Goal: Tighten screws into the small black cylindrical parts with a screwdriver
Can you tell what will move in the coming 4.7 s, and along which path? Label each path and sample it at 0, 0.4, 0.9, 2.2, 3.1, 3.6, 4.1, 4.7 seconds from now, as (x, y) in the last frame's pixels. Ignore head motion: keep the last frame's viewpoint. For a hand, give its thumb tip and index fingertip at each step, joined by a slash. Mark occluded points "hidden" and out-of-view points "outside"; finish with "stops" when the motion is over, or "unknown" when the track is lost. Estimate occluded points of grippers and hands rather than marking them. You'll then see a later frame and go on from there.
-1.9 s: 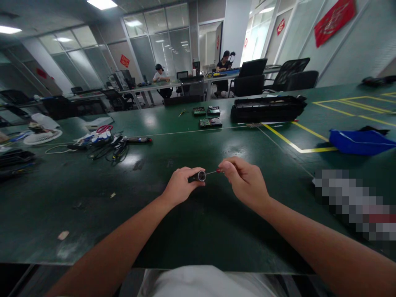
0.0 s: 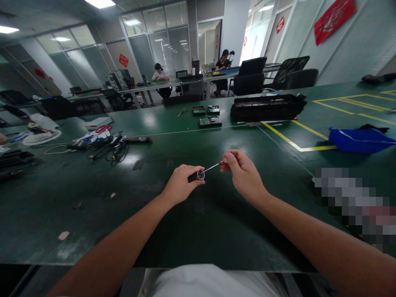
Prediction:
small red-handled screwdriver: (221, 163) (219, 164) (217, 170) (220, 168) (222, 163) (221, 162) (217, 167) (216, 168)
right hand: (226, 153)/(223, 157) (223, 157)/(221, 159) (221, 166)/(216, 169) (223, 158)/(219, 162) (227, 153)/(224, 158) (226, 152)/(223, 157) (219, 162)/(217, 164) (218, 163)/(216, 164)

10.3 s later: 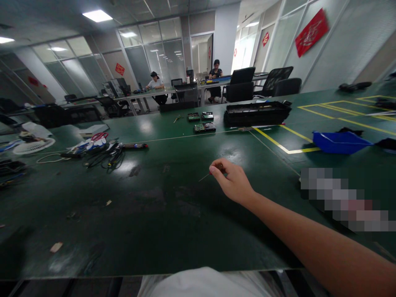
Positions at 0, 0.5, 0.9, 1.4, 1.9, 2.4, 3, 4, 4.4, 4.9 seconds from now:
small red-handled screwdriver: (213, 171) (212, 170) (213, 162) (219, 168) (215, 168) (213, 169) (212, 173) stops
black cylindrical part with silver rim: hidden hidden (173, 161) (198, 179) (196, 177) stops
right hand: (210, 168)/(210, 171) (211, 167)/(209, 169) (213, 164)/(212, 162) (223, 161)/(220, 163) (217, 162)/(215, 163) (216, 166)/(214, 165) (216, 170)/(208, 165) (213, 168)/(209, 169) (215, 171)/(208, 166) (217, 171)/(210, 160)

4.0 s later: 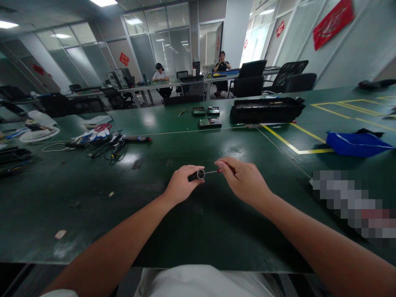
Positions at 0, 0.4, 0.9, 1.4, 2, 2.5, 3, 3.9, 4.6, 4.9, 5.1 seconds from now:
small red-handled screwdriver: (220, 171) (220, 173) (219, 172) (219, 170) (219, 170) (218, 169) (224, 163) (221, 164) (220, 165) (219, 167) (218, 168)
right hand: (219, 164)/(215, 166) (221, 168)/(213, 162) (223, 168)/(216, 157) (216, 166)/(216, 169) (221, 165)/(216, 159) (221, 164)/(218, 161) (228, 151)/(226, 157) (225, 156)/(223, 161) (224, 158)/(221, 162) (219, 161)/(222, 167) (217, 163)/(222, 168)

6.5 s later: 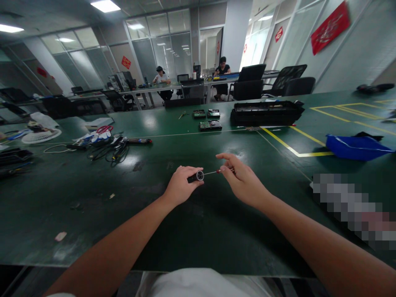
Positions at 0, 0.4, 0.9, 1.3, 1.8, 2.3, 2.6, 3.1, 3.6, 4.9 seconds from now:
small red-handled screwdriver: (219, 172) (220, 170) (224, 165) (222, 166) (220, 170) (220, 171) (220, 172) (219, 168) (224, 165) (220, 171)
right hand: (221, 167)/(214, 158) (222, 165)/(220, 158) (230, 153)/(228, 158) (225, 157)/(223, 161) (222, 161)/(218, 166) (224, 162)/(218, 160) (225, 163)/(223, 168) (222, 161)/(220, 165) (229, 154)/(227, 160) (223, 163)/(218, 162)

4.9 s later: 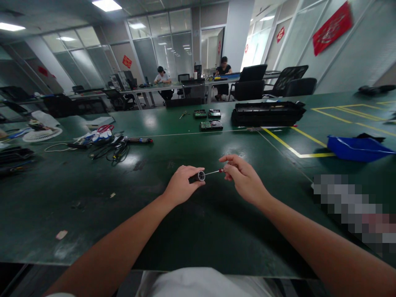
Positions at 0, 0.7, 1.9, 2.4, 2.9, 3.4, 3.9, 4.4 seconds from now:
small red-handled screwdriver: (222, 171) (221, 170) (221, 170) (228, 166) (224, 166) (222, 167) (221, 169) (221, 170)
right hand: (225, 163)/(219, 162) (225, 159)/(220, 168) (225, 160)/(220, 160) (231, 152)/(229, 161) (228, 157)/(224, 162) (226, 159)/(222, 164) (224, 163)/(221, 166) (226, 162)/(219, 164)

